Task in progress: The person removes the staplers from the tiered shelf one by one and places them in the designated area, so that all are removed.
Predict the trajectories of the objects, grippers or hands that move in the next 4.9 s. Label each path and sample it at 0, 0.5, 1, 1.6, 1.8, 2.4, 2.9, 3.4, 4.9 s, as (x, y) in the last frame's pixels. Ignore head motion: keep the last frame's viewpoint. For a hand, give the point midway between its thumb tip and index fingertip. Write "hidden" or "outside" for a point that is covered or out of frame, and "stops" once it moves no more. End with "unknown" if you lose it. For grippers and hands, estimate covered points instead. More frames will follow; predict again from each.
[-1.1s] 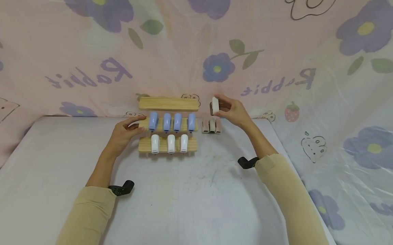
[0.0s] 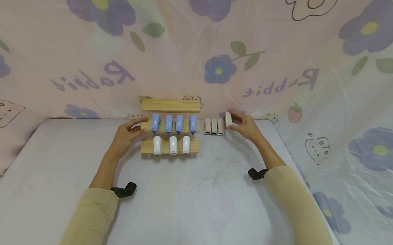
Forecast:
right hand: (230, 119) (229, 122) (228, 125) (228, 126) (230, 124) (228, 120) (221, 121) (214, 123) (194, 123)

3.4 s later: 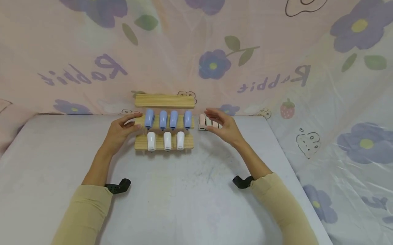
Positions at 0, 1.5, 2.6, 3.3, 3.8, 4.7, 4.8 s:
blue mini stapler: (187, 120) (187, 119) (204, 123) (205, 132) (203, 135) (203, 137) (203, 139)
right hand: (208, 119) (188, 119) (206, 124) (208, 131) (205, 134) (207, 134) (209, 132)

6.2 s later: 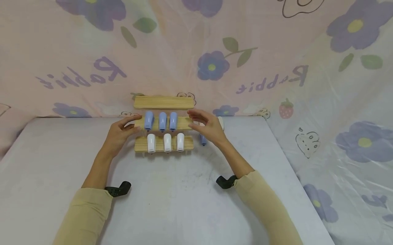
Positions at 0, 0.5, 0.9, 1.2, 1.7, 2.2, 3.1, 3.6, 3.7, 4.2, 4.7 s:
blue mini stapler: (173, 121) (173, 121) (173, 121) (173, 121) (175, 120) (182, 120) (196, 122) (204, 125) (206, 127) (210, 132) (211, 136)
right hand: (191, 118) (180, 118) (175, 120) (173, 121) (174, 120) (183, 120) (198, 121) (206, 125) (207, 126) (212, 131) (213, 135)

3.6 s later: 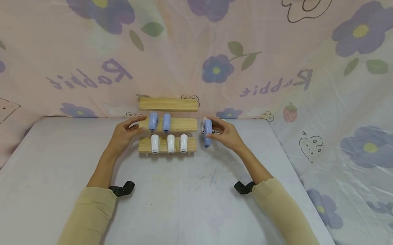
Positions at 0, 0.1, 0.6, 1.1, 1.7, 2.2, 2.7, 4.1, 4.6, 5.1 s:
blue mini stapler: (208, 127) (209, 128) (214, 134) (214, 137) stops
right hand: (209, 127) (211, 128) (216, 133) (216, 137) (215, 139) (214, 139) (218, 133) (194, 125) (184, 124) (173, 122)

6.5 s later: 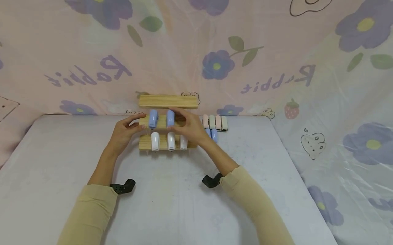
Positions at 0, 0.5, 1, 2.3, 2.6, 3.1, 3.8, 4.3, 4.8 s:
blue mini stapler: (171, 118) (180, 119) (192, 120) (218, 130) (221, 132) (223, 133) (221, 136) stops
right hand: (169, 118) (180, 118) (193, 119) (220, 129) (222, 131) (224, 133) stops

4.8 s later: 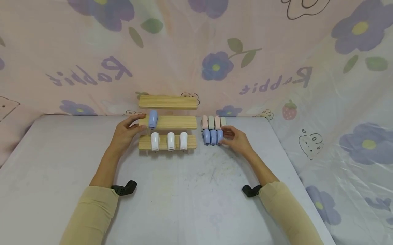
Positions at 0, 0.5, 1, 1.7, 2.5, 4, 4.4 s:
blue mini stapler: (153, 120) (153, 120) (153, 120) (153, 120) (153, 120) (157, 117) (165, 117)
right hand: (223, 135) (218, 126) (205, 122) (183, 120) (164, 118) (155, 117) (163, 116)

